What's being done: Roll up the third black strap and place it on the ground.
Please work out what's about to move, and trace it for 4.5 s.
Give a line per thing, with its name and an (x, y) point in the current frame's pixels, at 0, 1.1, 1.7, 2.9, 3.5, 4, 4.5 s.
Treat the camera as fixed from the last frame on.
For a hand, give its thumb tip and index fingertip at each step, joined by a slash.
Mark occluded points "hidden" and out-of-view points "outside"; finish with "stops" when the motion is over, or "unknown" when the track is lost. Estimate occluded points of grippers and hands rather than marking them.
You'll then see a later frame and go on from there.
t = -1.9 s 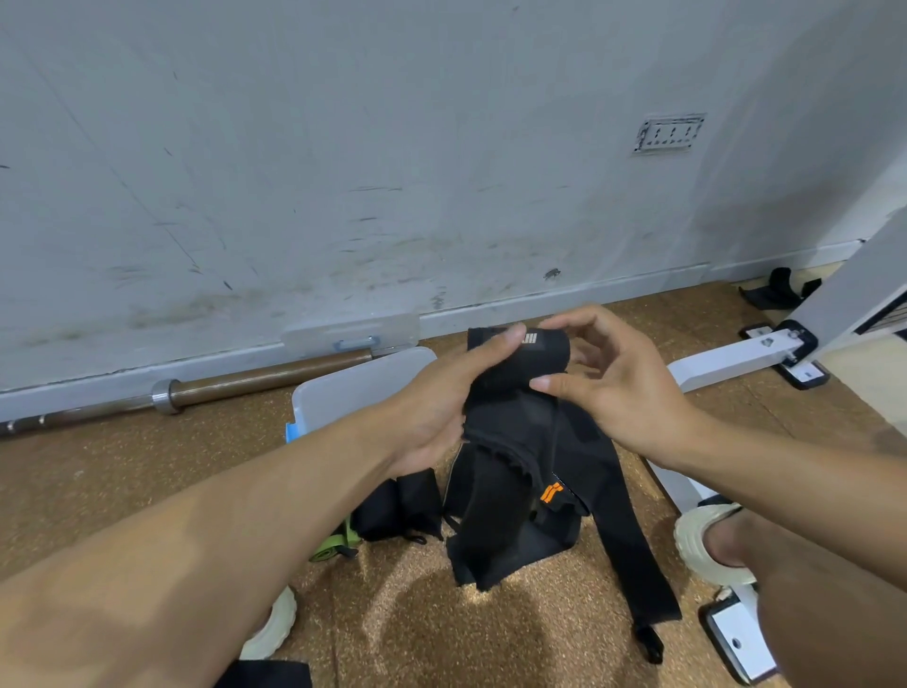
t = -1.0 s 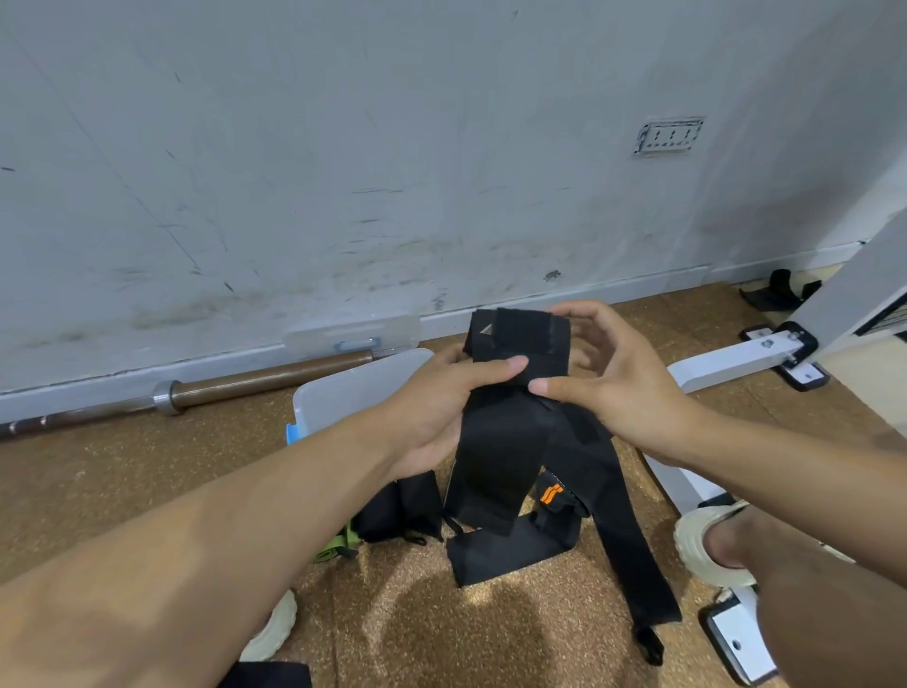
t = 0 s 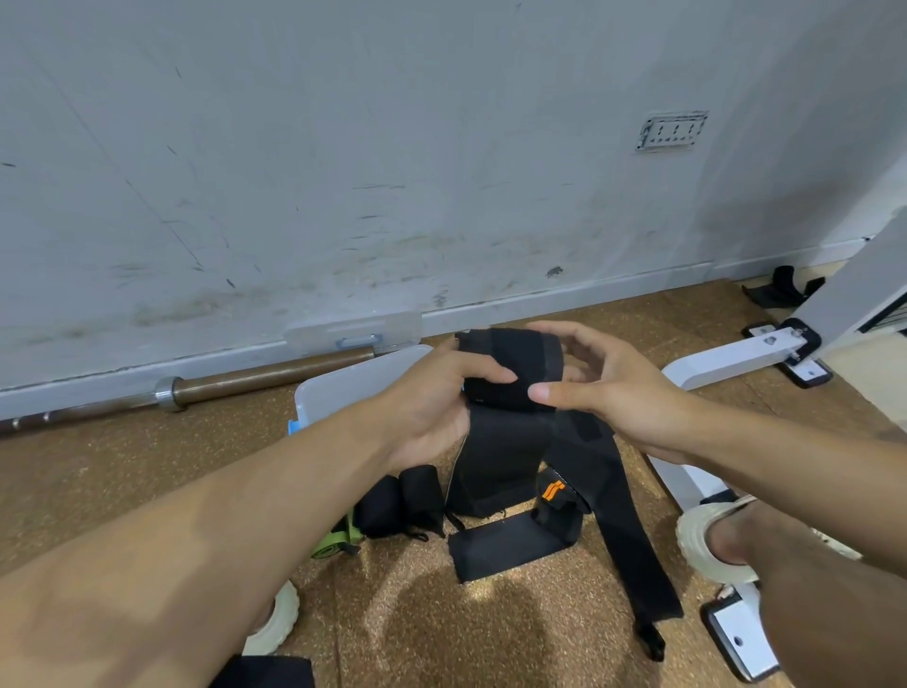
plain black wrist strap: (507, 380) (531, 367) (523, 372) (492, 402) (431, 435) (359, 523) (349, 598)
left hand: (511, 385)/(526, 354) (513, 397)/(531, 370) (521, 407)/(522, 328) (459, 341)/(468, 365) (413, 393)/(402, 368) (345, 445)/(353, 405) (335, 446)/(344, 414)
right hand: (537, 395)/(527, 331) (543, 382)/(553, 339) (545, 362)/(515, 362) (478, 411)/(496, 348) (434, 436)/(440, 393) (346, 526)/(355, 485) (346, 584)/(350, 560)

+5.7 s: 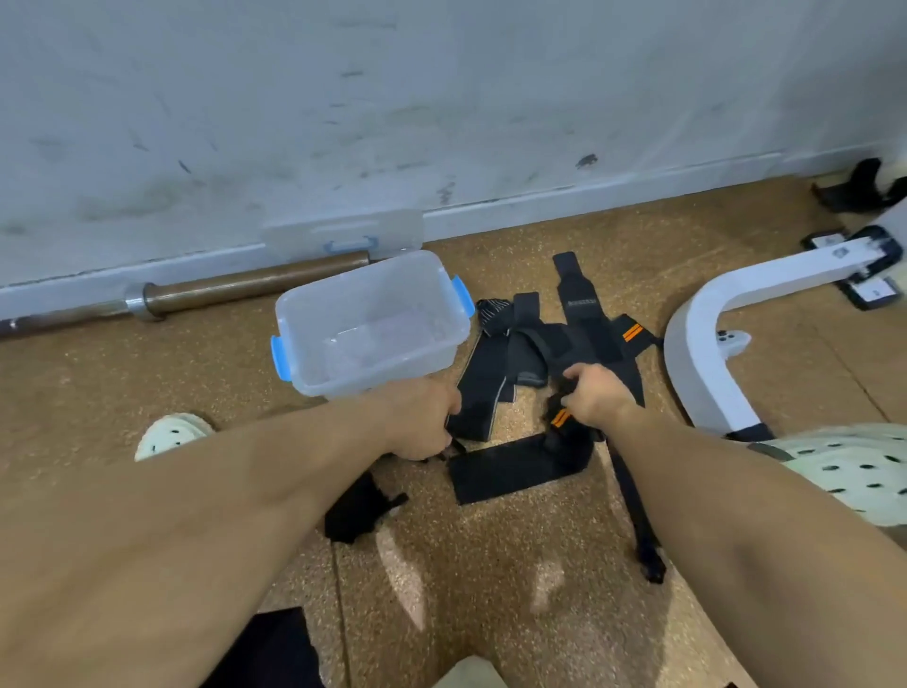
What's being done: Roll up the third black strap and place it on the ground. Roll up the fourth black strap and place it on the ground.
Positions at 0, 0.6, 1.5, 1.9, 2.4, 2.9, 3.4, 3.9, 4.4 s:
black strap with orange stripes: (574, 400) (559, 421) (574, 328) (519, 423) (494, 352) (501, 357) (520, 319) (505, 319) (468, 284)
black strap with grey lettering: (598, 348) (598, 348) (598, 348) (598, 348) (598, 348) (598, 348) (598, 348) (603, 340) (595, 215)
left hand: (451, 433)/(457, 405) (532, 448)/(537, 423) (496, 377)/(488, 287) (583, 378)/(589, 318) (505, 318)/(500, 264) (504, 297)/(476, 239) (496, 307)/(492, 291) (487, 290)/(476, 264) (441, 253)/(457, 246)
right hand: (566, 400)/(568, 374) (568, 439)/(566, 420) (611, 209)/(611, 206) (541, 310)/(540, 285) (594, 339)/(599, 320) (603, 397)/(618, 399) (610, 395)/(617, 411) (608, 339)/(610, 352) (599, 165)/(611, 190)

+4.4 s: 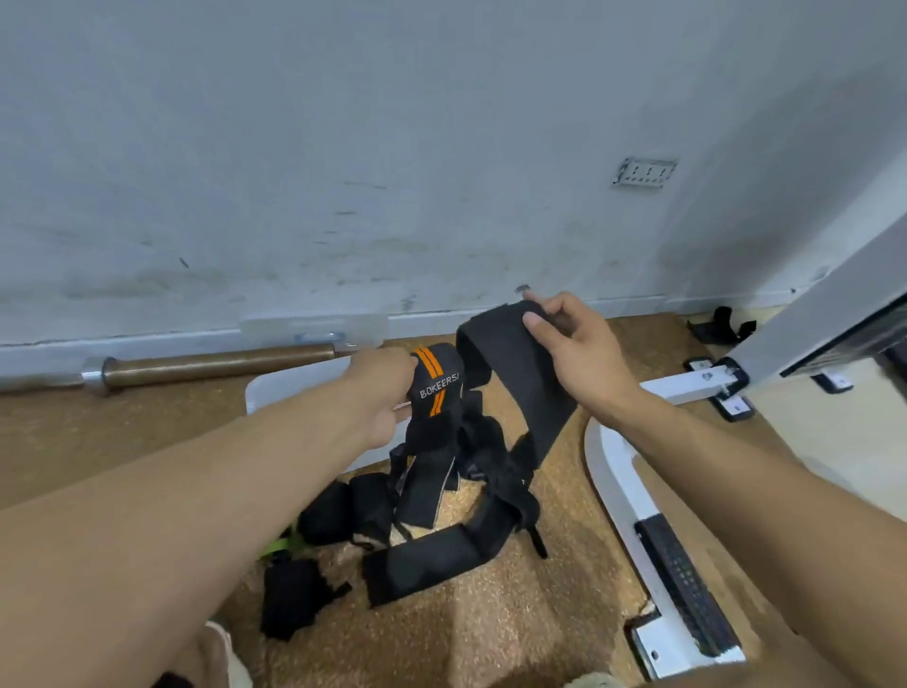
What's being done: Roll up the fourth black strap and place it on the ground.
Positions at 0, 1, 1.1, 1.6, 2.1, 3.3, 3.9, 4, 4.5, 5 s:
black strap with orange stripes: (435, 390) (479, 521) (484, 527) (452, 377) (450, 341) (474, 358) (448, 350) (449, 345) (442, 341) (423, 320)
black strap with grey lettering: (522, 355) (503, 363) (501, 374) (511, 367) (512, 415) (509, 421) (504, 428) (494, 429) (491, 441) (461, 448)
left hand: (413, 363)/(425, 358) (517, 389)/(491, 359) (507, 347)/(499, 376) (448, 351)/(449, 342) (439, 302)/(434, 281) (470, 357)/(483, 341) (431, 311)/(440, 298) (433, 313)/(443, 303) (457, 323)/(461, 313) (421, 311)/(424, 275)
right hand: (526, 315)/(533, 331) (533, 309)/(528, 283) (539, 289)/(529, 280) (524, 279)/(512, 276) (507, 323)/(499, 327) (515, 300)/(507, 312) (501, 311)/(488, 315) (502, 311)/(487, 317) (490, 325)/(478, 334) (487, 335)/(475, 329)

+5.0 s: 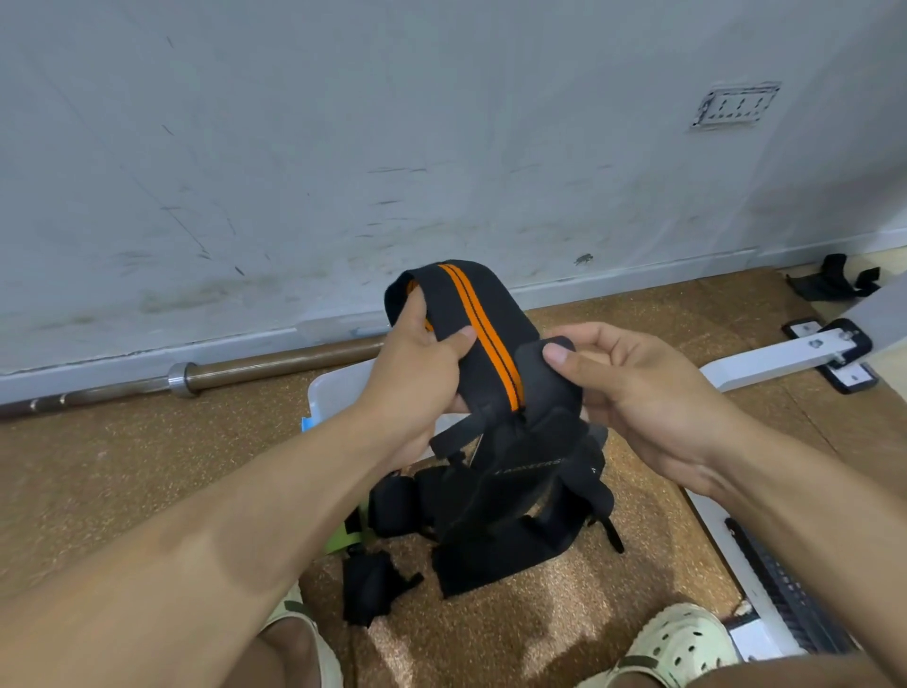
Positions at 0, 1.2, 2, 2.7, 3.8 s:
black strap with orange stripes: (475, 333) (482, 313) (497, 321) (475, 326) (498, 360)
black strap with grey lettering: (524, 461) (515, 462) (517, 457) (521, 439) (510, 473)
left hand: (472, 324)/(472, 282) (517, 361)/(495, 288) (507, 342)/(490, 284) (476, 329)/(487, 304) (491, 345)/(503, 349)
right hand: (549, 352)/(535, 343) (525, 398)/(521, 389) (526, 363)/(526, 378) (539, 335)/(514, 368) (520, 375)/(526, 361)

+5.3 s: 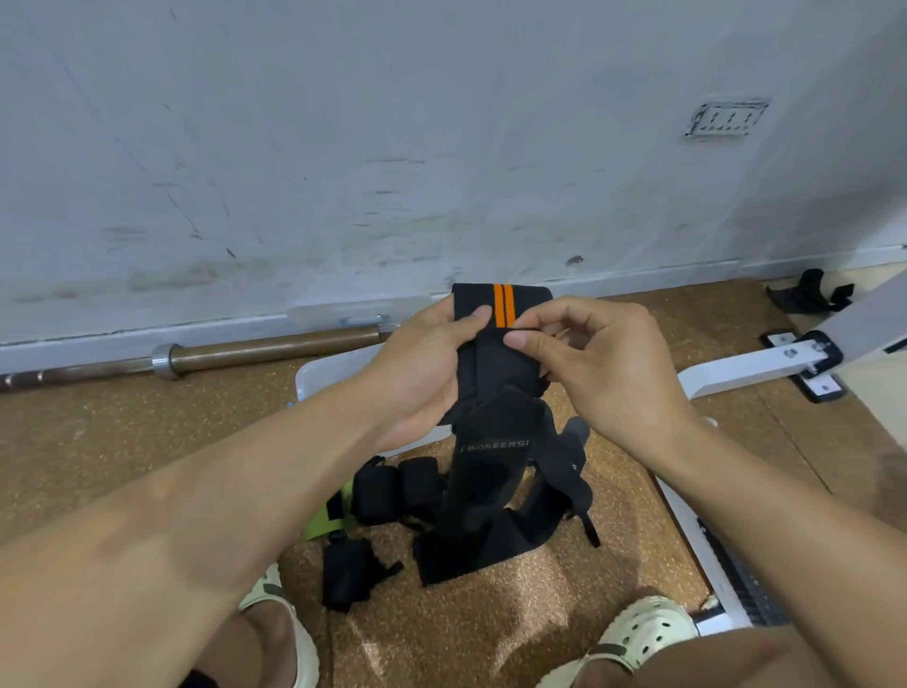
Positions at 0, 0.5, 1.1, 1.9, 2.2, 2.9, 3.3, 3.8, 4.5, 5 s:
black strap with orange stripes: (500, 315) (502, 317) (482, 317) (465, 392) (471, 429) (538, 403) (527, 382) (542, 388) (498, 351) (517, 355)
black strap with grey lettering: (493, 447) (499, 448) (492, 445) (435, 470) (432, 503) (438, 532) (438, 527) (426, 523) stops
left hand: (482, 312)/(515, 304) (498, 307)/(524, 306) (490, 325)/(494, 310) (492, 308)/(446, 366) (528, 349)/(467, 397) (535, 352)/(525, 327) (514, 363)/(525, 328) (515, 324)/(501, 292) (481, 297)/(490, 298) (518, 331)/(524, 315)
right hand: (508, 334)/(513, 330) (513, 326)/(519, 322) (509, 335)/(529, 346) (519, 436)/(537, 435) (495, 435)/(487, 408) (533, 378)/(529, 320) (543, 357)/(553, 285) (550, 333)/(561, 281) (536, 343)/(547, 280) (544, 334)/(549, 290)

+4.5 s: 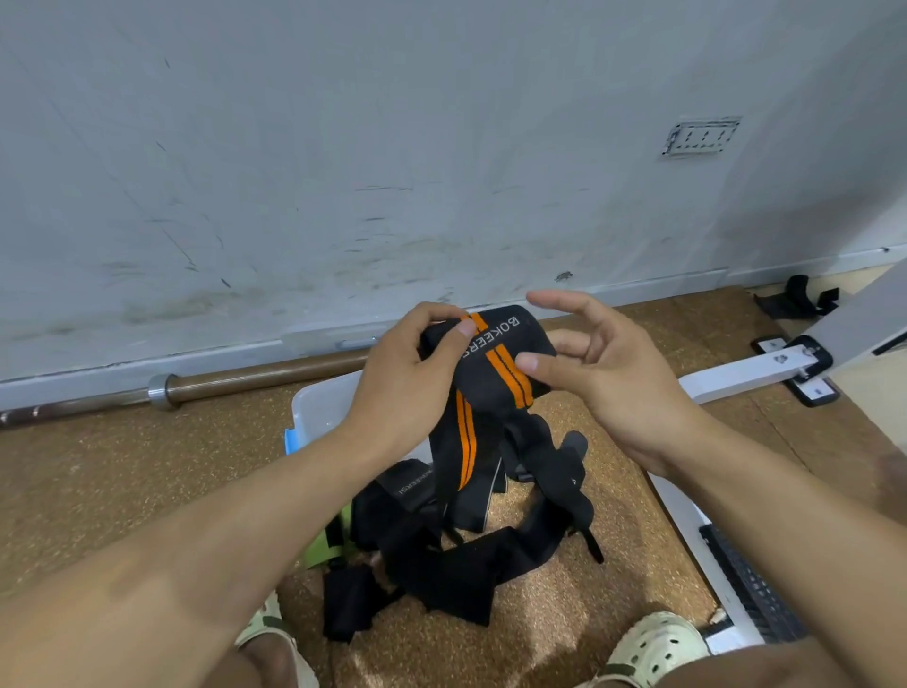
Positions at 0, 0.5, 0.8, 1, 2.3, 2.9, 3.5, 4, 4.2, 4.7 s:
black strap with orange stripes: (486, 372) (504, 376) (513, 386) (516, 390) (495, 373) (507, 373) (492, 378) (494, 384) (489, 381) (498, 374)
left hand: (468, 320)/(476, 321) (505, 352)/(510, 336) (512, 355)/(523, 350) (502, 328)/(531, 353) (491, 369)/(489, 328) (507, 357)/(520, 344) (475, 375)/(495, 341) (484, 335)/(508, 349) (486, 365)/(492, 335) (499, 339)/(516, 341)
right hand: (522, 363)/(530, 301) (527, 355)/(532, 311) (523, 379)/(526, 340) (523, 371)/(532, 345) (534, 371)/(524, 317) (525, 375)/(524, 330) (523, 373)/(509, 330) (519, 380)/(512, 331) (528, 360)/(508, 324) (526, 367)/(523, 323)

